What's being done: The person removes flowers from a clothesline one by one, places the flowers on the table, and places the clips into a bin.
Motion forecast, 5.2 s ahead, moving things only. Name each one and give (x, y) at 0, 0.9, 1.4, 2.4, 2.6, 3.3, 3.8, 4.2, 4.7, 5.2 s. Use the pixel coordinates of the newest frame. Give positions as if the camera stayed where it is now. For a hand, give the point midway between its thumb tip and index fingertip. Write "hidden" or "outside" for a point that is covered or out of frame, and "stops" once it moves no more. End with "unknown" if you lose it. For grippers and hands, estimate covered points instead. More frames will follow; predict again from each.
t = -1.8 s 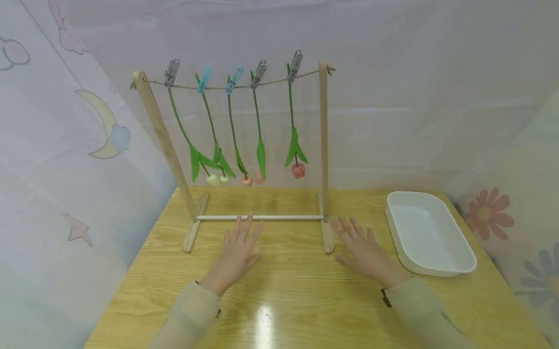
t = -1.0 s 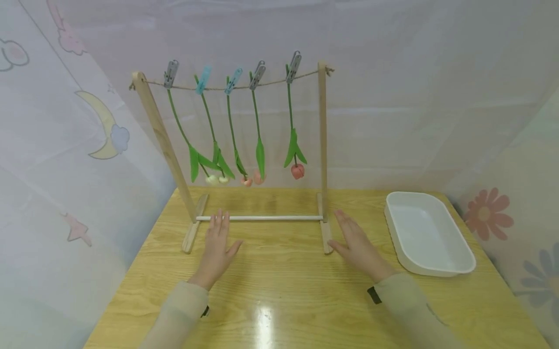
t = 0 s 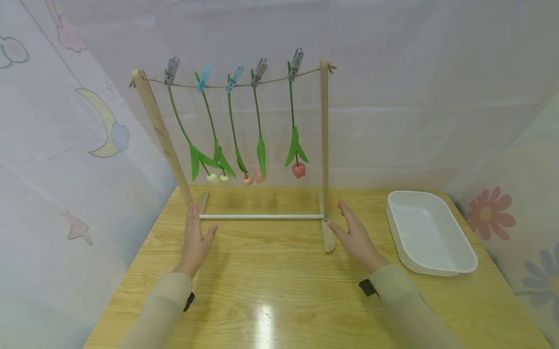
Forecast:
left hand: (209, 215) (198, 205) (193, 198) (185, 189) (183, 188) (179, 186) (175, 178) (175, 173) (172, 163) (176, 156)
right hand: (342, 212) (340, 204) (339, 199) unknown

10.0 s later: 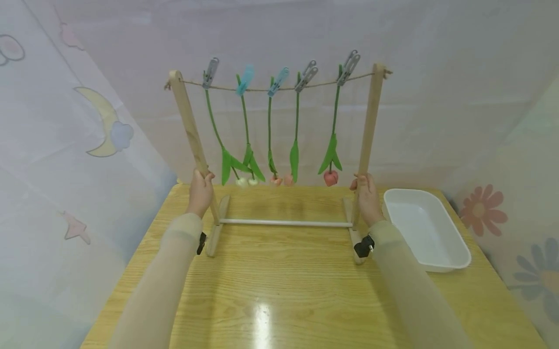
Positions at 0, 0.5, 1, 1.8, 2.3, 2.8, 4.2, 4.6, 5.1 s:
left hand: (215, 172) (215, 171) (215, 172) (217, 167) (209, 164) (204, 165) (196, 157) (196, 154) (205, 144)
right hand: (365, 174) (365, 173) (365, 174) (366, 169) (368, 164) (377, 161) (400, 152) (392, 142) (361, 119)

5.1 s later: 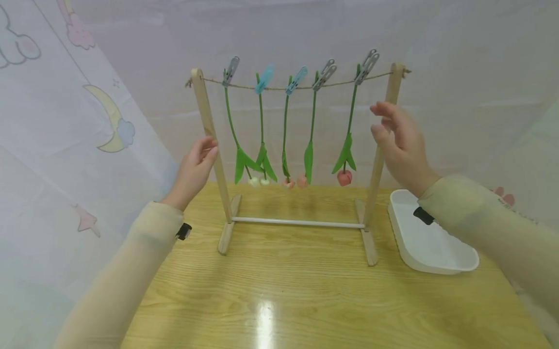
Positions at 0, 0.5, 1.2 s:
left hand: (220, 142) (225, 134) (230, 126)
right hand: (381, 114) (355, 92) (310, 79)

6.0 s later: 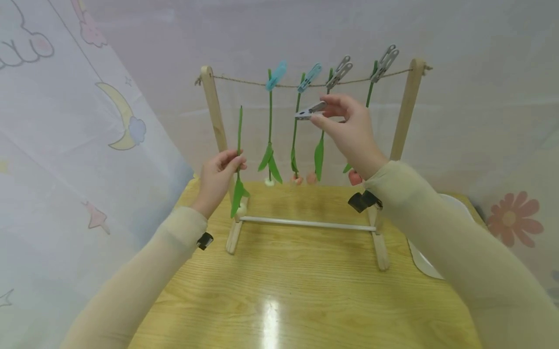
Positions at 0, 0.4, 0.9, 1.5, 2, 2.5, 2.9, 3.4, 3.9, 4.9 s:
white tulip with green stem: (238, 172) (244, 178) (254, 192) (269, 217) (278, 226) (283, 230) (286, 236) (288, 240) (288, 242) (288, 245)
gray clothespin: (312, 111) (332, 125) (353, 139) (367, 156) (376, 167) (385, 175) (395, 181) (401, 187) (408, 193) (427, 204)
left hand: (248, 156) (255, 168) (266, 189) (285, 215) (295, 226) (304, 234) (313, 242) (317, 245) (317, 247) (308, 251)
right hand: (321, 106) (342, 121) (365, 136) (379, 152) (387, 165) (397, 174) (408, 179) (414, 185) (423, 193) (441, 204)

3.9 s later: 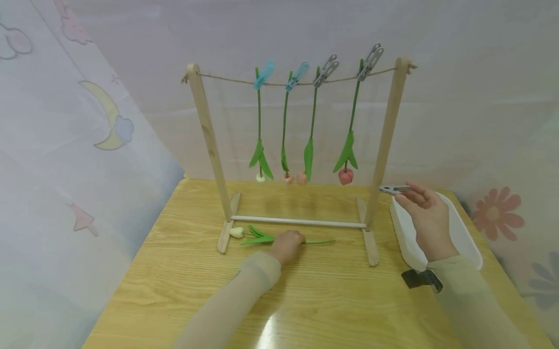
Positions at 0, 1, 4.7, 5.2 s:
gray clothespin: (395, 190) (414, 200) (406, 220) (406, 220)
left hand: (308, 244) (299, 248) (282, 249) (278, 245)
right hand: (409, 189) (427, 200) unknown

